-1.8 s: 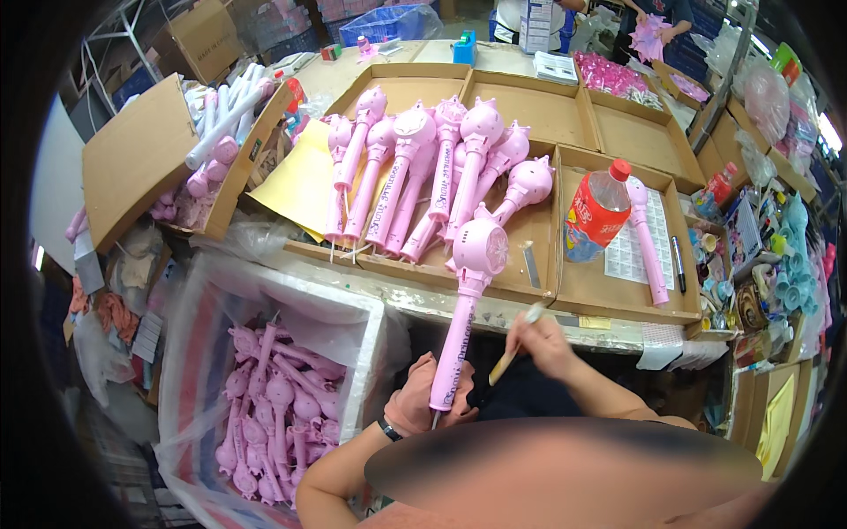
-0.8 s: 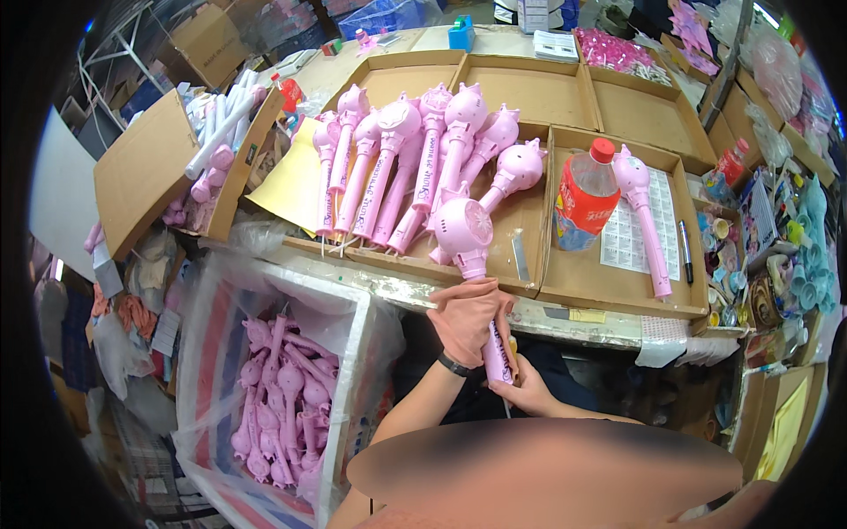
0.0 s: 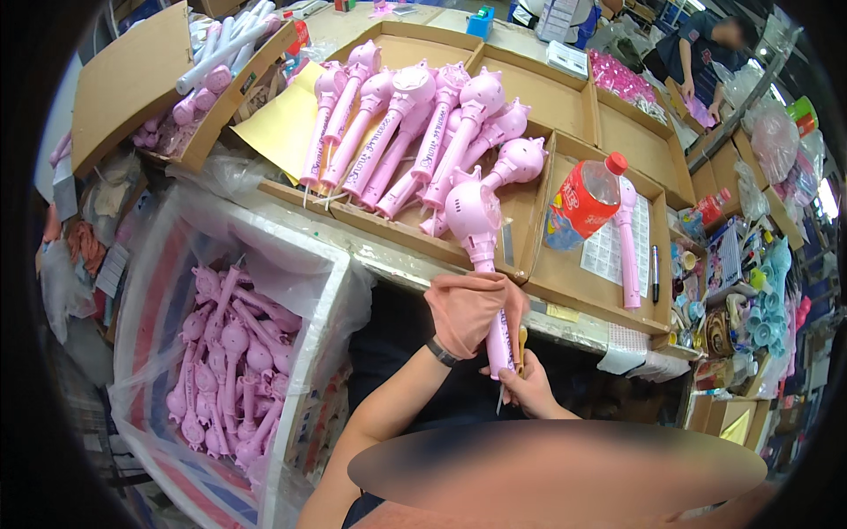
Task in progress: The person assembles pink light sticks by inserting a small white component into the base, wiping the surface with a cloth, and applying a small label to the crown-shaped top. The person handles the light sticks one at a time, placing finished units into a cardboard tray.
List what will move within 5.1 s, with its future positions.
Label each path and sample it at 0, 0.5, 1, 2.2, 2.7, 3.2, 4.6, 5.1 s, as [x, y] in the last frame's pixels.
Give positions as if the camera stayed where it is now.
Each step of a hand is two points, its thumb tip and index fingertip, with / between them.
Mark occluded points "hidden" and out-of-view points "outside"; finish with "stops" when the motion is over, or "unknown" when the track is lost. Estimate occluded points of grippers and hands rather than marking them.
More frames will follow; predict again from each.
pink light stick: [484, 271] [486, 264] [489, 268] [487, 267] [491, 269] [489, 270] [442, 353] [447, 341]
salmon-colored cloth: [470, 309] [472, 296] [472, 294] [472, 299] [466, 292] [465, 293] [372, 337] [381, 335]
small wooden-handled brush: [521, 349] [540, 323] [501, 320] [510, 312] [505, 311] [504, 294] hidden hidden
left hand: [512, 295]/[513, 302] [507, 311]/[506, 297] [508, 320]/[513, 289] [512, 325]/[515, 293] [509, 298]/[498, 281] [519, 307]/[503, 284] [359, 273]/[424, 257] [374, 277]/[399, 259]
right hand: [499, 368]/[505, 356] [550, 337]/[543, 326] [520, 325]/[502, 318] [528, 318]/[505, 309] [523, 332]/[497, 324] [530, 305]/[506, 295] [463, 405]/[457, 384] [464, 378]/[454, 373]

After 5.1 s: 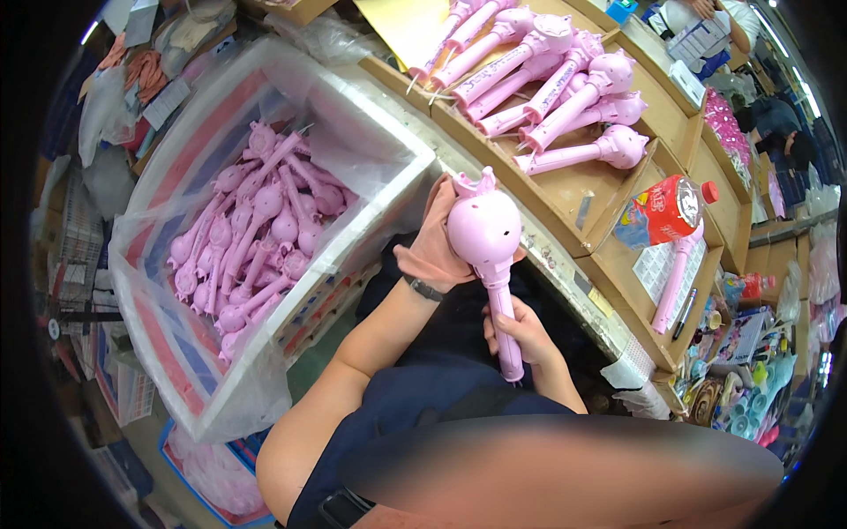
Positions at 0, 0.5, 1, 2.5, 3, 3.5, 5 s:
pink light stick: [495, 278] [502, 293] [508, 293] [516, 280] [430, 266] [494, 52] [495, 31]
salmon-colored cloth: [435, 245] [428, 234] [437, 241] [443, 273] [305, 233] [228, 270] [533, 212]
plastic bottle with red label: [660, 213] [660, 213] [660, 213] [660, 213] [660, 213] [660, 213] [645, 223]
left hand: [458, 184]/[482, 180] [447, 193]/[473, 215] [489, 241]/[496, 229] [477, 237]/[513, 231] [285, 192]/[347, 174] [198, 249]/[236, 238] [573, 222]/[566, 218]
right hand: [492, 321]/[482, 312] [507, 320]/[515, 308] [506, 321]/[515, 307] [505, 339]/[494, 323] [484, 356]/[476, 338] [490, 96]/[477, 103] [622, 236]/[637, 212]

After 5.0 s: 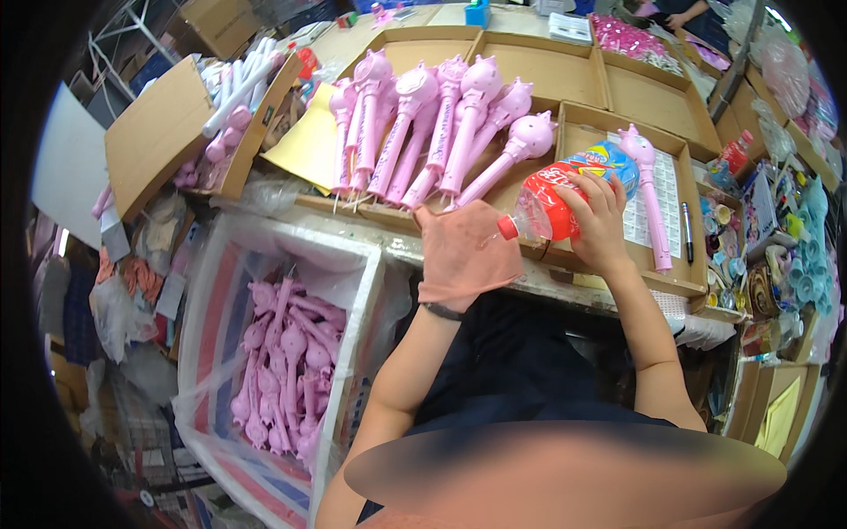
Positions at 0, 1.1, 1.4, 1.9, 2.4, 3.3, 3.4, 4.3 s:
pink light stick: hidden hidden [298, 414] [298, 414] [303, 408] [266, 388] [254, 374] [366, 344]
salmon-colored cloth: [466, 251] [235, 417] [266, 470] [275, 468] [269, 457] [249, 449] [244, 447] [300, 321]
plastic bottle with red label: [572, 193] [594, 178] stops
left hand: [504, 238]/[496, 239] [213, 412]/[226, 375] [246, 462]/[248, 447] [257, 460]/[266, 441] [247, 438]/[266, 417] [259, 378]/[276, 360] [264, 372]/[280, 355] [296, 325]/[293, 316]
right hand: [566, 216]/[558, 190] [505, 181]/[521, 160] [327, 326]/[312, 331] [342, 383]/[341, 379] [374, 391]/[367, 383] [285, 383]/[298, 386] [311, 368]/[322, 364] [435, 369]/[429, 350]

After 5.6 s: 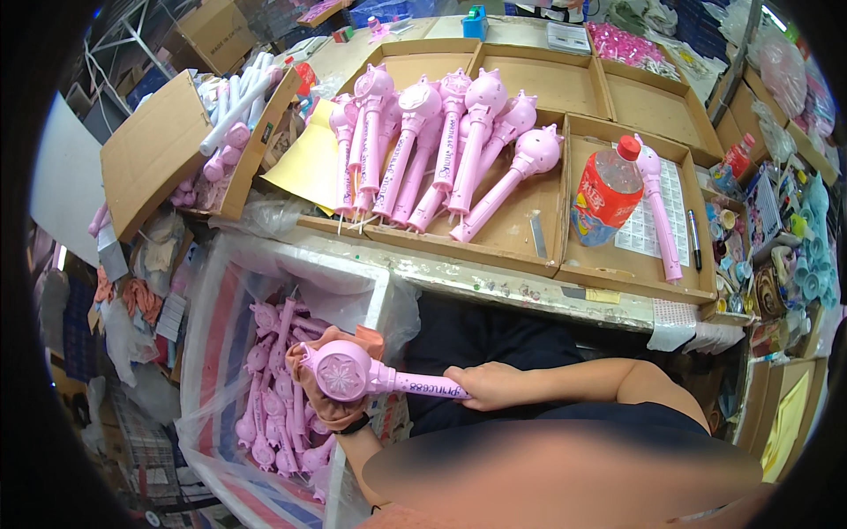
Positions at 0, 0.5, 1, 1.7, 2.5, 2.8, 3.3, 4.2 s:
pink light stick: [386, 378] [399, 398] [412, 390] [367, 357] [411, 369] [435, 381] [414, 376] [333, 377]
salmon-colored cloth: [324, 368] [331, 363] [337, 353] [319, 377] [330, 352] [362, 349] [350, 338] [403, 345]
left hand: [310, 364]/[308, 350] [307, 402]/[304, 356] [328, 386]/[331, 343] [284, 336]/[307, 309] [354, 318]/[355, 312] [370, 324]/[350, 319] [370, 317]/[394, 303] [429, 297]/[399, 281]

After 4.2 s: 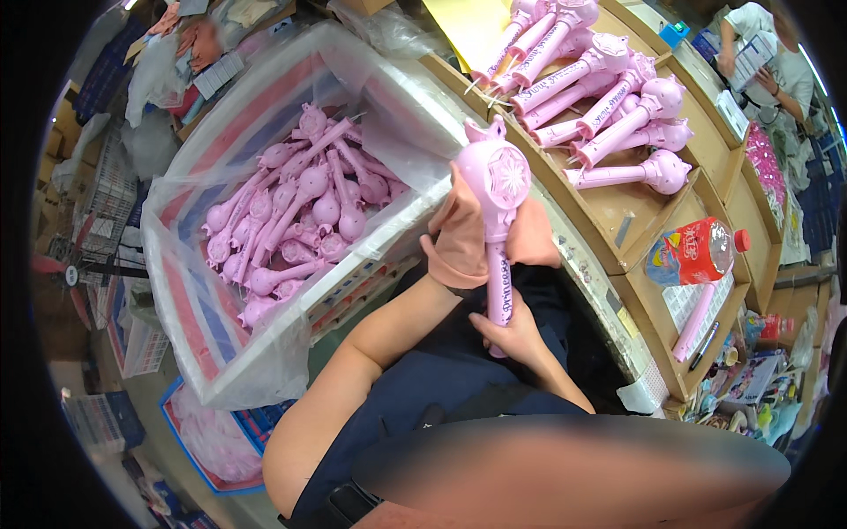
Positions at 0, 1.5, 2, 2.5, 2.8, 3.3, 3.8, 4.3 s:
pink light stick: [496, 231] [547, 188] [572, 195] [567, 181] [571, 182] [499, 254] [500, 290] [485, 279]
salmon-colored cloth: [471, 235] [486, 285] [486, 316] [494, 314] [487, 296] [449, 231] [506, 231] [421, 232]
left hand: [533, 211]/[512, 175] [522, 293]/[527, 289] [514, 300]/[520, 284] [495, 241]/[513, 252] [505, 257]/[521, 262] [447, 163]/[510, 175] [494, 188]/[502, 216] [422, 169]/[481, 183]
right hand: [474, 320]/[489, 305] [583, 171]/[561, 153] [621, 184]/[576, 157] [575, 198]/[559, 172] [585, 193]/[570, 167] [497, 282]/[516, 260] [504, 332]/[484, 312] [490, 315]/[488, 313]

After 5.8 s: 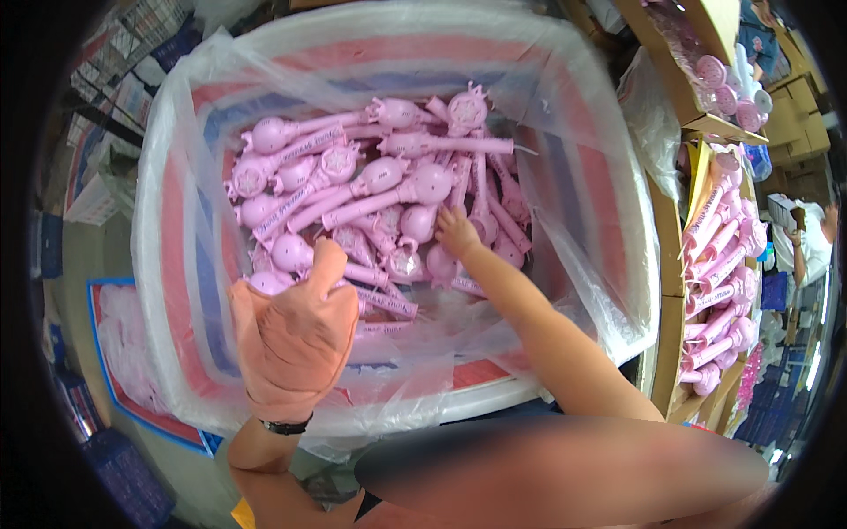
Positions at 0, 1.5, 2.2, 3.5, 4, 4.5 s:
pink light stick: hidden [584, 432] [606, 393] [602, 439] [596, 419] [604, 396]
salmon-colored cloth: [294, 341] [648, 369] [612, 406] [637, 405] [602, 392] [593, 403]
left hand: [252, 286]/[305, 288] [631, 393]/[628, 343] [665, 386]/[653, 363] [667, 416]/[662, 395] [637, 397]/[651, 374] [616, 406]/[628, 395]
right hand: [444, 242]/[443, 236] [543, 474]/[543, 453] [539, 424]/[560, 414] [565, 460]/[579, 452] [567, 440]/[583, 434] [552, 448]/[554, 421]

